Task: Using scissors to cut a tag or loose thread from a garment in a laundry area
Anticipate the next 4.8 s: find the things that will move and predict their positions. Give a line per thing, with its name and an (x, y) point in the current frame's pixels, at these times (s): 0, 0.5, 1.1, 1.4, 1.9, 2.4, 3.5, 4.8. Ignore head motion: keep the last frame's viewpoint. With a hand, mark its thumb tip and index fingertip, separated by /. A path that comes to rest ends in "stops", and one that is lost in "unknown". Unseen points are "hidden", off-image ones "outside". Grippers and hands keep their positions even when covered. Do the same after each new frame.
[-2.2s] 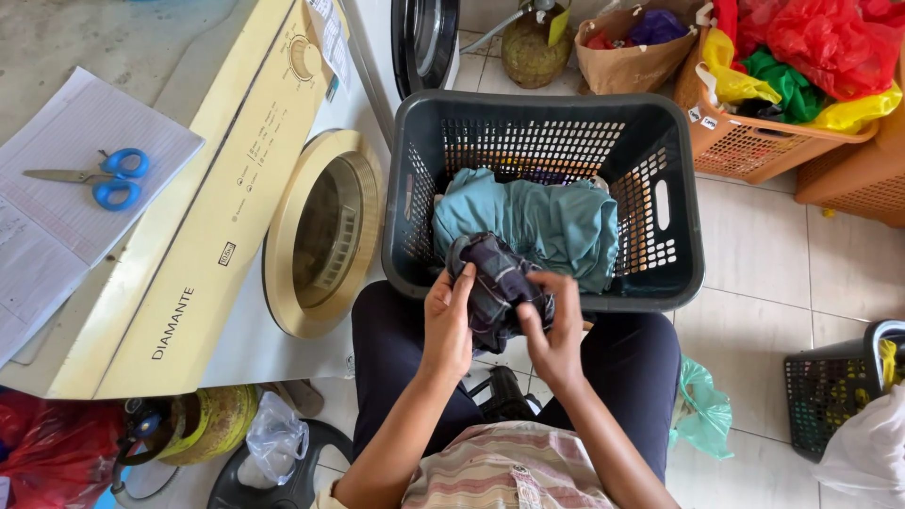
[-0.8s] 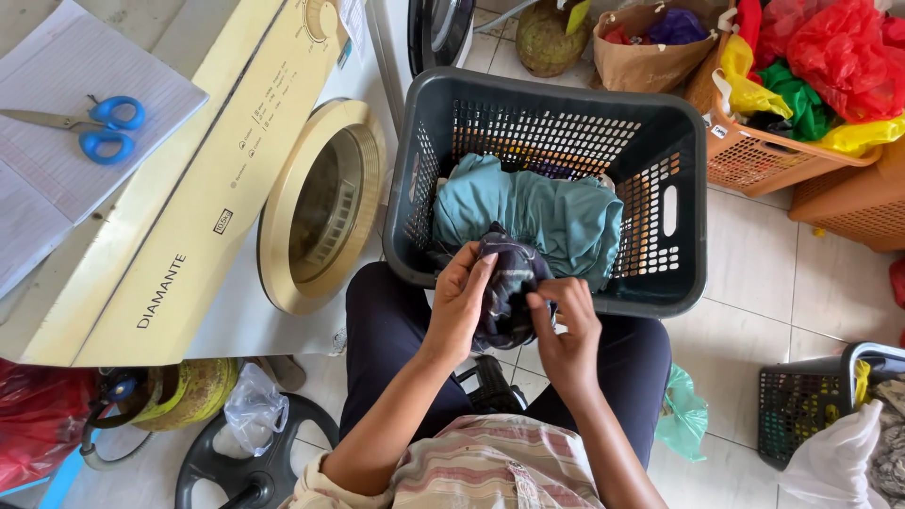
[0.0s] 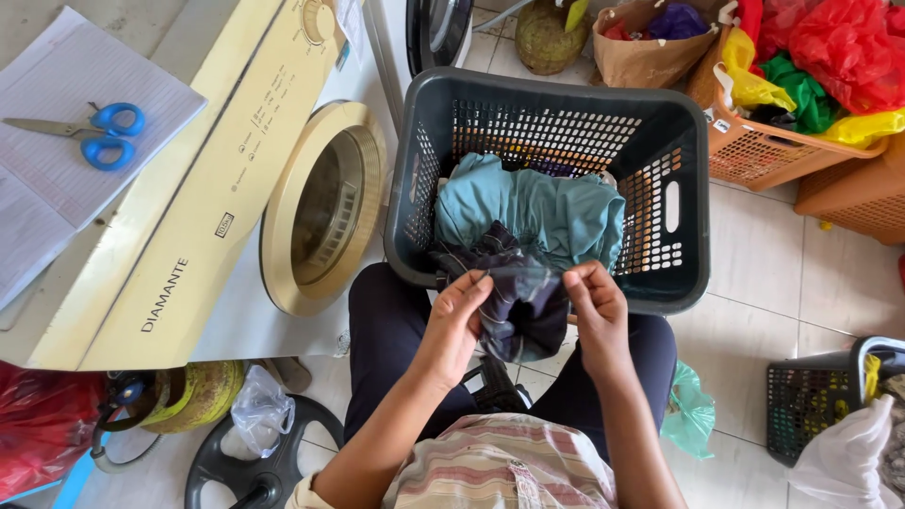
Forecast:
left hand: (488, 283)/(499, 284) (487, 271)/(495, 277) (499, 286)/(503, 278) (535, 311)/(521, 287) (496, 282)/(511, 273) (519, 314)/(502, 261) (520, 298)/(533, 308) (515, 338)/(523, 264)
right hand: (573, 275)/(569, 287) (506, 306)/(518, 306) (617, 294)/(609, 297) (601, 292)/(590, 295) (588, 276)/(606, 268) (540, 293)/(547, 292) (594, 281)/(583, 284) (609, 286)/(602, 283)

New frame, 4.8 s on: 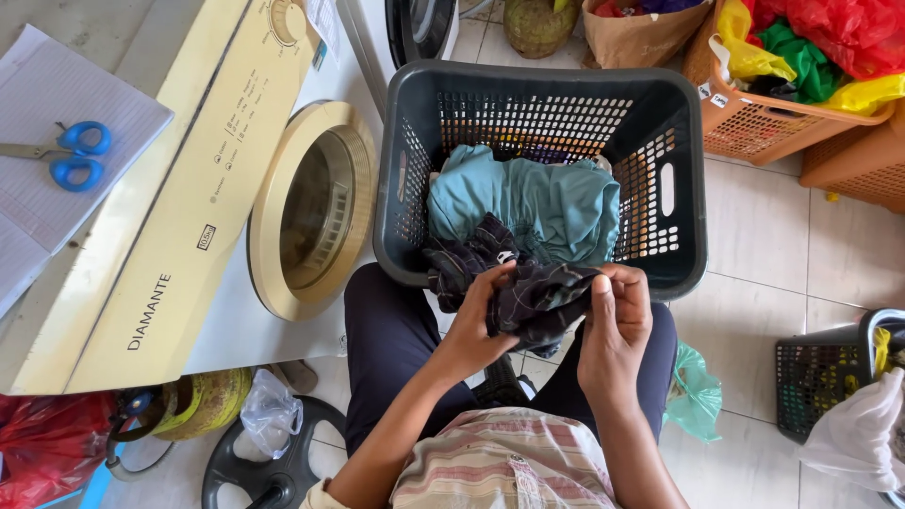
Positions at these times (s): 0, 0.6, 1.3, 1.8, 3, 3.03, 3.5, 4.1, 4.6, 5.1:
dark plaid garment: (518, 287) (513, 286) (506, 286) (508, 287) (499, 283) (499, 283) (516, 288) (500, 286) (466, 278) (547, 254)
left hand: (511, 336)/(515, 261) (508, 305)/(515, 308) (483, 290)/(501, 290) (490, 297)/(503, 287) (483, 327)/(476, 259) (482, 325)/(478, 258) (475, 298)/(491, 270) (493, 295)/(515, 304) (355, 209)/(363, 271) (516, 299)/(509, 267)
right hand: (602, 280)/(594, 278) (575, 270)/(579, 266) (580, 317)/(544, 285) (585, 287)/(579, 270) (523, 318)/(510, 308) (526, 315)/(514, 306) (599, 285)/(591, 279) (527, 301)/(554, 251) (518, 310)/(512, 287) (572, 239)/(592, 196)

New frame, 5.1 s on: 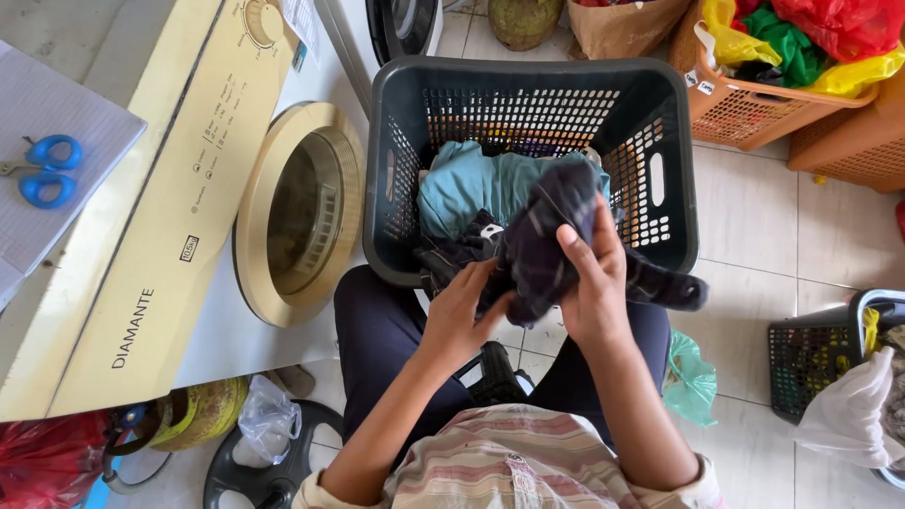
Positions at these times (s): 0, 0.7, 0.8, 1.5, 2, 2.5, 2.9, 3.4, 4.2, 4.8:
dark plaid garment: (540, 247) (525, 244) (508, 268) (470, 248) (545, 259) (536, 235) (487, 245) (523, 253) (559, 238) (514, 248)
left hand: (511, 294)/(503, 262) (471, 242)/(480, 239) (461, 227)/(472, 228) (391, 205)/(401, 192) (520, 296)/(481, 259) (459, 225)/(480, 223) (452, 204)/(473, 205) (458, 221)/(437, 222) (512, 223)/(522, 230) (497, 165)/(507, 161)
right hand: (565, 232)/(584, 187) (578, 207)/(603, 154) (553, 236)/(561, 192) (536, 264)/(530, 252) (611, 214)/(591, 227) (592, 182)/(641, 125) (506, 275)/(515, 266) (626, 191)/(609, 195) (639, 174)/(660, 123) (547, 248)/(534, 236)

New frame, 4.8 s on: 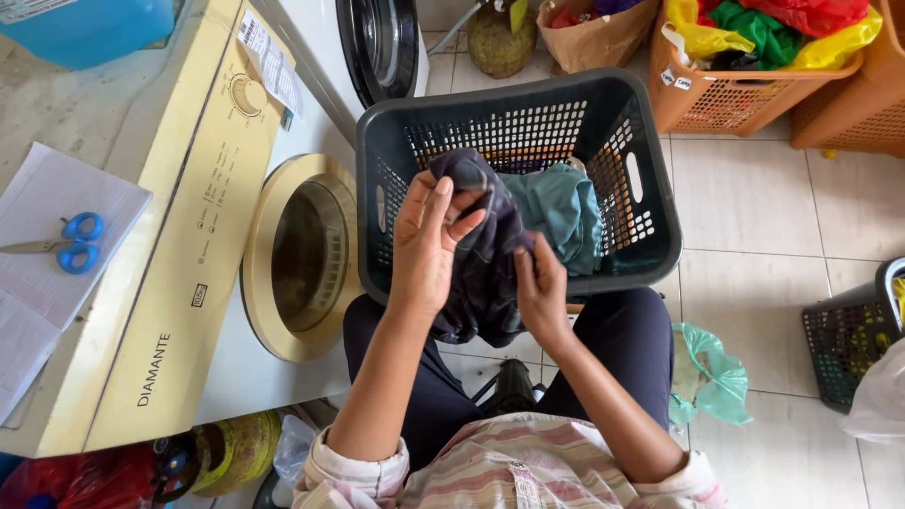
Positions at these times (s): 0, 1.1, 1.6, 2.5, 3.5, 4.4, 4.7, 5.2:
dark plaid garment: (484, 252) (466, 225) (432, 238) (454, 266) (457, 277) (456, 275) (477, 276) (461, 284)
left hand: (446, 178)/(456, 173) (342, 199)/(358, 192) (349, 190)/(362, 177) (382, 229)/(410, 227) (459, 280)/(457, 271) (495, 296)/(455, 253) (496, 306)/(463, 257) (443, 271)/(457, 279)
right hand: (520, 248)/(507, 239) (572, 128)/(584, 123) (501, 236)/(496, 231) (545, 253)/(549, 231) (492, 258)/(485, 274) (482, 272)/(482, 274) (521, 231)/(512, 241) (469, 293)/(491, 262)

